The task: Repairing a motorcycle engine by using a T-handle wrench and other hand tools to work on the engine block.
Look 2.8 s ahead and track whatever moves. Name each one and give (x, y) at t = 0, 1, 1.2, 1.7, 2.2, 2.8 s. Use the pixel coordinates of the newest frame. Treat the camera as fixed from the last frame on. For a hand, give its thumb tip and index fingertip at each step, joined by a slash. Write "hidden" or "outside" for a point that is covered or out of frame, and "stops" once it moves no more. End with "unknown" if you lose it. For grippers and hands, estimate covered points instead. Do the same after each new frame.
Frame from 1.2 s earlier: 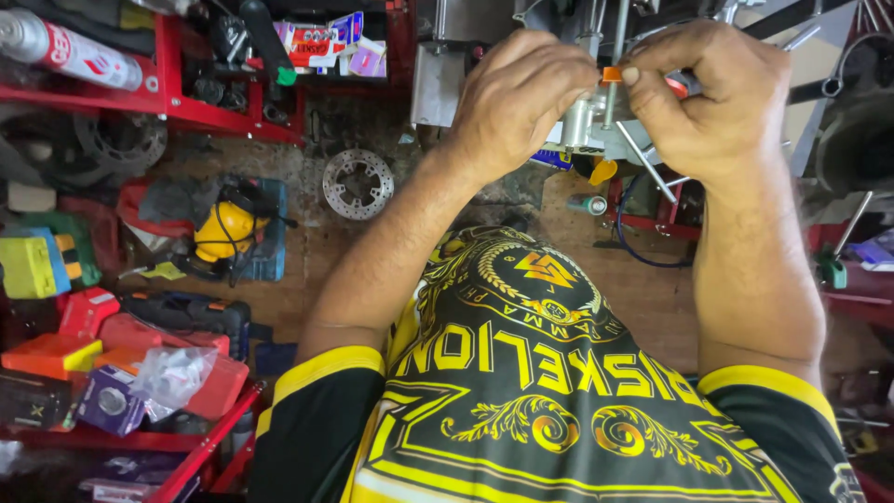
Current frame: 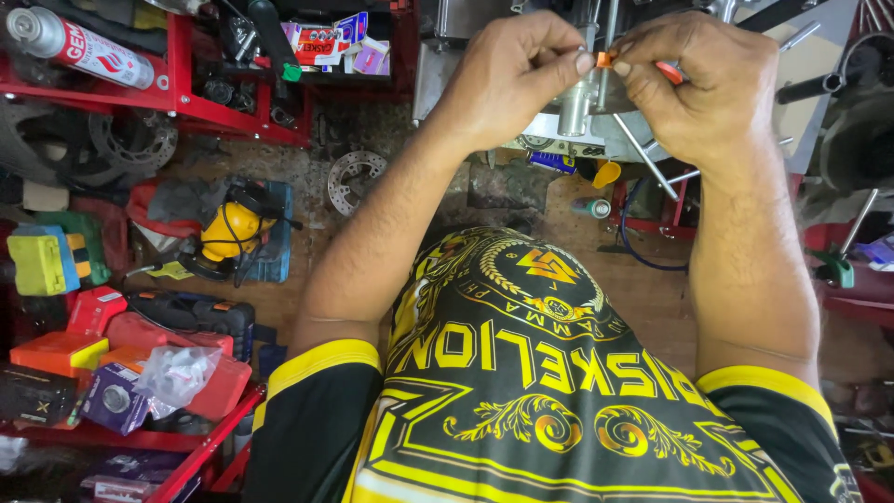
left hand: (587, 64)/(578, 66) (576, 58)/(575, 70) (598, 71)/(575, 81) (575, 81)/(563, 61) (587, 69)/(570, 67) (581, 73)/(566, 57)

